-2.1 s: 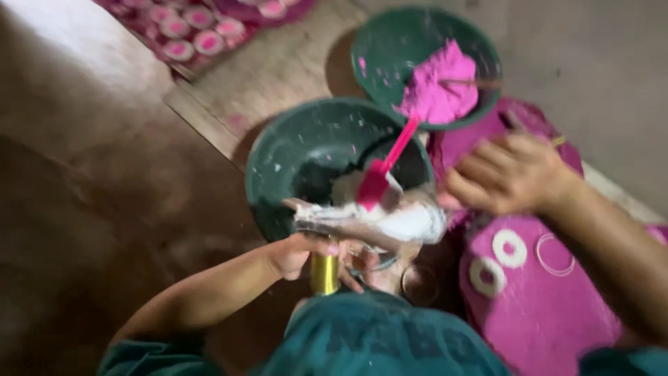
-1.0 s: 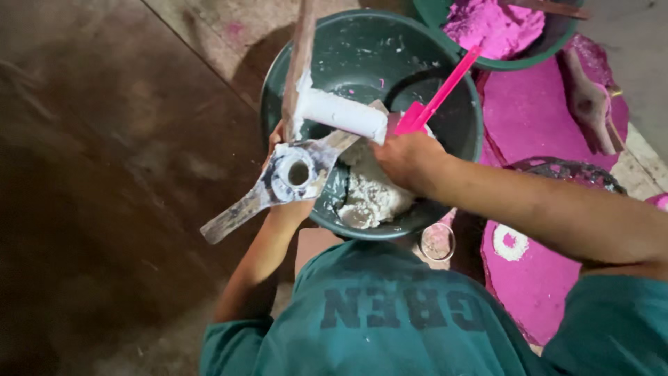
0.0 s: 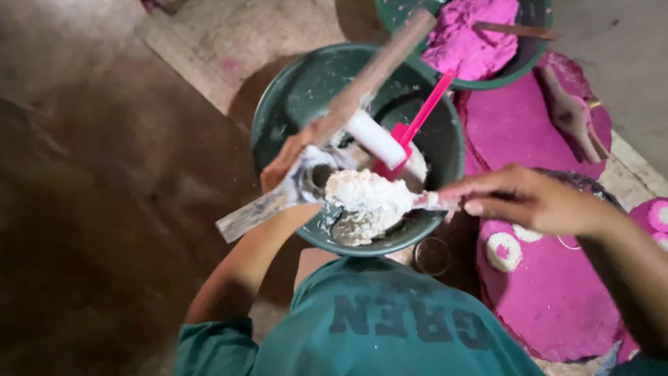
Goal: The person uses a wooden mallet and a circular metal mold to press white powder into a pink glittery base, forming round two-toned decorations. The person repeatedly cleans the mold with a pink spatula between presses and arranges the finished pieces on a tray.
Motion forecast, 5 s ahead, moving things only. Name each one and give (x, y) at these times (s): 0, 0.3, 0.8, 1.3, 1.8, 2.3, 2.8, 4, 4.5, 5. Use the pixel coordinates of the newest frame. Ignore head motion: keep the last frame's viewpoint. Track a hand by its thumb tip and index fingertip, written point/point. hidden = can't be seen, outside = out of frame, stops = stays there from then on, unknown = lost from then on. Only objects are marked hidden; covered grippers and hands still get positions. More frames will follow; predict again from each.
wooden press body with brass nozzle: (316, 175) (344, 171) (342, 168) (322, 168) (327, 162) (306, 145) (327, 127) (285, 109) (290, 96) (399, 212)
wooden press plunger: (348, 110) (385, 125) (375, 118) (369, 114) (374, 110) (320, 66) (318, 24) (294, 2) outside (551, 161)
wooden-handled knife: (417, 202) (406, 194) (386, 180) (365, 166) (358, 162) (351, 118) (359, 122) (363, 86) (343, 104) (379, 166)
left hand: (340, 171)/(328, 130) (364, 176)/(368, 143) (351, 177)/(352, 130) (335, 177)/(341, 152) (341, 173)/(335, 125) (325, 131)/(303, 93) (335, 119)/(291, 64) (317, 127)/(316, 102) (317, 123)/(317, 108) (398, 229)/(422, 226)
right hand: (464, 209)/(432, 193) (403, 189)/(396, 172) (386, 189)/(386, 177) (418, 185)/(402, 168) (403, 190)/(404, 173) (397, 178)/(393, 123) (384, 156)/(380, 128) (386, 116)/(381, 85) (369, 129)/(368, 107) (535, 254)/(584, 141)

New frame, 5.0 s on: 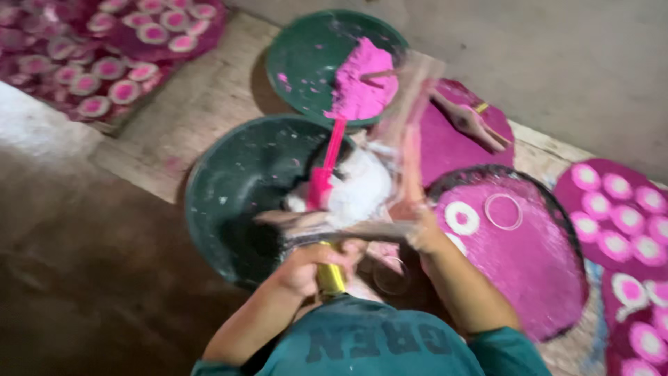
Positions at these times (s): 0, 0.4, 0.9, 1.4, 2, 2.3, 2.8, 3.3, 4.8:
wooden press body with brass nozzle: (329, 242) (462, 290) (568, 293) (662, 292) (639, 258) (629, 260) (540, 284) (529, 241) (603, 258)
wooden press plunger: (395, 162) (596, 321) (649, 310) outside outside outside (566, 289) (560, 228) (656, 269)
wooden-handled knife: (314, 211) (352, 241) stops
thin pale guide ring: (503, 211) (503, 211) (503, 211) (503, 211) (503, 211) (490, 236) (499, 236) (510, 235) (509, 233)
round black tray lined with pink sheets: (506, 251) (506, 251) (506, 251) (496, 253) (534, 249) (539, 244) stops
left hand: (332, 258)/(353, 249) (482, 313)/(478, 282) (576, 324)/(577, 306) (450, 188)/(455, 180) (472, 261)/(485, 240) (483, 255)/(488, 245) (508, 201)/(555, 192) (485, 170)/(495, 170) (484, 261)/(512, 216)
right hand: (410, 235)/(415, 142) (574, 339)/(638, 318) outside/(617, 301) outside/(637, 315) (667, 347)/(608, 287) (647, 346)/(602, 290) (609, 309)/(543, 331) (592, 251)/(564, 279) outside/(615, 296)

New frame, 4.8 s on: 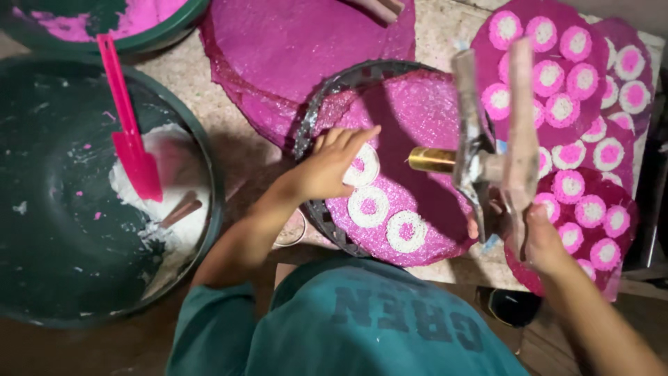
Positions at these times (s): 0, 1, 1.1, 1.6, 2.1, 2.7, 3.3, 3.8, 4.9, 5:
wooden press body with brass nozzle: (470, 162) (504, 179) (493, 173) (482, 183) (399, 195) (391, 175) (397, 181) (532, 202) outside (346, 375)
wooden press plunger: (519, 167) (558, 195) (546, 196) (531, 206) (424, 174) (407, 161) (418, 173) (565, 209) outside outside
thin pale guide ring: (357, 164) (363, 149) (363, 149) (364, 178) (364, 180) (364, 183) (364, 183) (371, 177) (361, 114) (361, 114)
round black tray lined with pink sheets: (386, 164) (398, 153) (401, 155) (395, 154) stops
left hand: (349, 190)/(372, 129) (326, 169)/(324, 144) (342, 179)/(345, 157) (358, 203)/(363, 193) (316, 95)/(348, 113) (314, 91)/(331, 111) (325, 109)/(355, 111) (369, 206)/(372, 137) outside/(376, 360) outside/(343, 357)
right hand: (536, 206)/(481, 199) (556, 251)/(478, 202) (546, 251)/(469, 203) (532, 260)/(467, 212) (452, 191)/(436, 225) (431, 181)/(436, 197) (451, 187)/(444, 201) (577, 255)/(503, 233) outside outside

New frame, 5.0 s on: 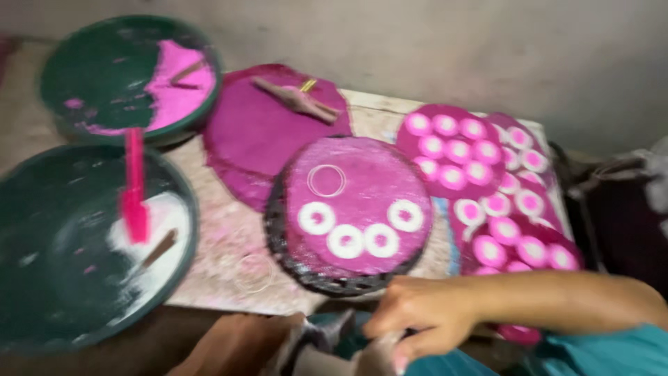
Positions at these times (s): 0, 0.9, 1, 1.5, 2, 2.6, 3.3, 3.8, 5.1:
wooden press body with brass nozzle: (308, 343) outside outside outside outside (32, 262) (37, 262) (33, 257) outside
wooden press plunger: (371, 360) outside outside outside outside (36, 192) (42, 199) (51, 198) outside
wooden-handled knife: (152, 257) (127, 248) (127, 250) (130, 257) (133, 265) (51, 224) hidden hidden (133, 266)
left hand: (291, 345)/(305, 326) outside outside outside outside (49, 256)/(21, 234) (53, 265)/(11, 230) (63, 260)/(44, 230) outside
right hand: (401, 371)/(397, 338) (144, 237)/(146, 231) (134, 225)/(138, 219) (117, 237)/(124, 235) (141, 264)/(120, 273) (72, 212)/(65, 204) (27, 258)/(21, 249) (34, 245)/(18, 238) (137, 266)/(117, 258)

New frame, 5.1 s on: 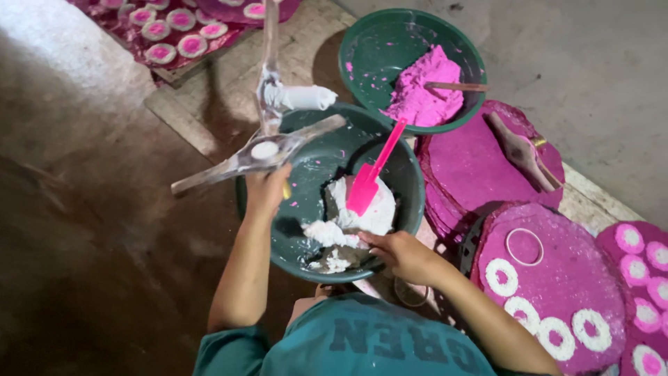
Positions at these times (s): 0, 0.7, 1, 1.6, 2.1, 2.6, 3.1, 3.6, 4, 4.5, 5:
wooden press body with brass nozzle: (264, 155) (450, 314) (538, 343) outside outside (578, 322) (578, 288) (563, 282) (567, 268) (588, 297) outside
wooden press plunger: (273, 96) outside outside outside outside (598, 341) (618, 288) (589, 280) (591, 267) (630, 314) outside
wooden-handled knife: (353, 240) (387, 260) stops
thin pale guide ring: (524, 247) (524, 247) (524, 247) (524, 247) (525, 275) (535, 284) stops
round black tray lined with pink sheets: (548, 290) (548, 290) (548, 290) (549, 303) (566, 302) stops
left hand: (288, 164)/(284, 152) (463, 339)/(478, 298) outside/(564, 367) (518, 253)/(508, 233) (513, 290)/(524, 281) (583, 223)/(637, 235) (550, 205)/(564, 211) (521, 206)/(536, 211) (532, 189)/(544, 199) (569, 236)/(582, 236) (528, 302)/(550, 252)
right hand: (376, 252)/(360, 233) outside outside outside outside/(640, 363) outside/(568, 368) (650, 323)/(604, 334) (615, 308)/(594, 344) (614, 294)/(592, 292) (662, 347)/(622, 350) outside

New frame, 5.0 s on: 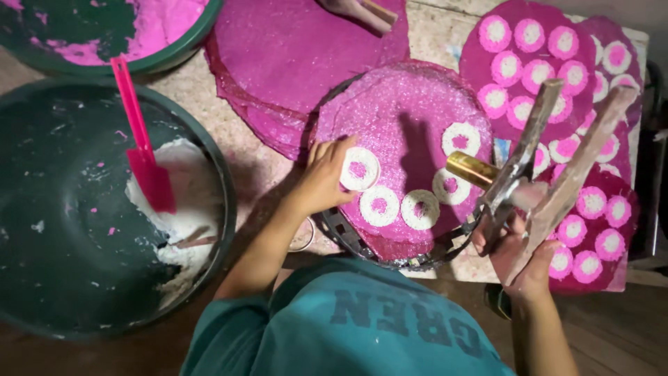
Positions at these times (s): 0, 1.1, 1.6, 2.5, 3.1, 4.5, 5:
wooden press body with brass nozzle: (506, 188) (460, 185) (379, 174) (355, 151) (463, 157) (415, 165) (427, 163)
wooden press plunger: (553, 204) (503, 197) (400, 153) (366, 141) (495, 154) (429, 157) (437, 155)
thin pale guide ring: (357, 168) (354, 166) (354, 166) (353, 167) (353, 161) (410, 178) (410, 178)
left hand: (358, 194)/(356, 131) (347, 193)/(348, 180) (289, 82)/(319, 97) (277, 70)/(294, 89) (346, 186)/(360, 126) (367, 83)/(373, 104) (382, 88)/(384, 106)
right hand: (567, 245)/(493, 204) (518, 244)/(458, 217) (428, 170)/(426, 204) (388, 162)/(391, 165) (517, 186)/(483, 201) (455, 174)/(452, 195) (462, 172)/(466, 185)

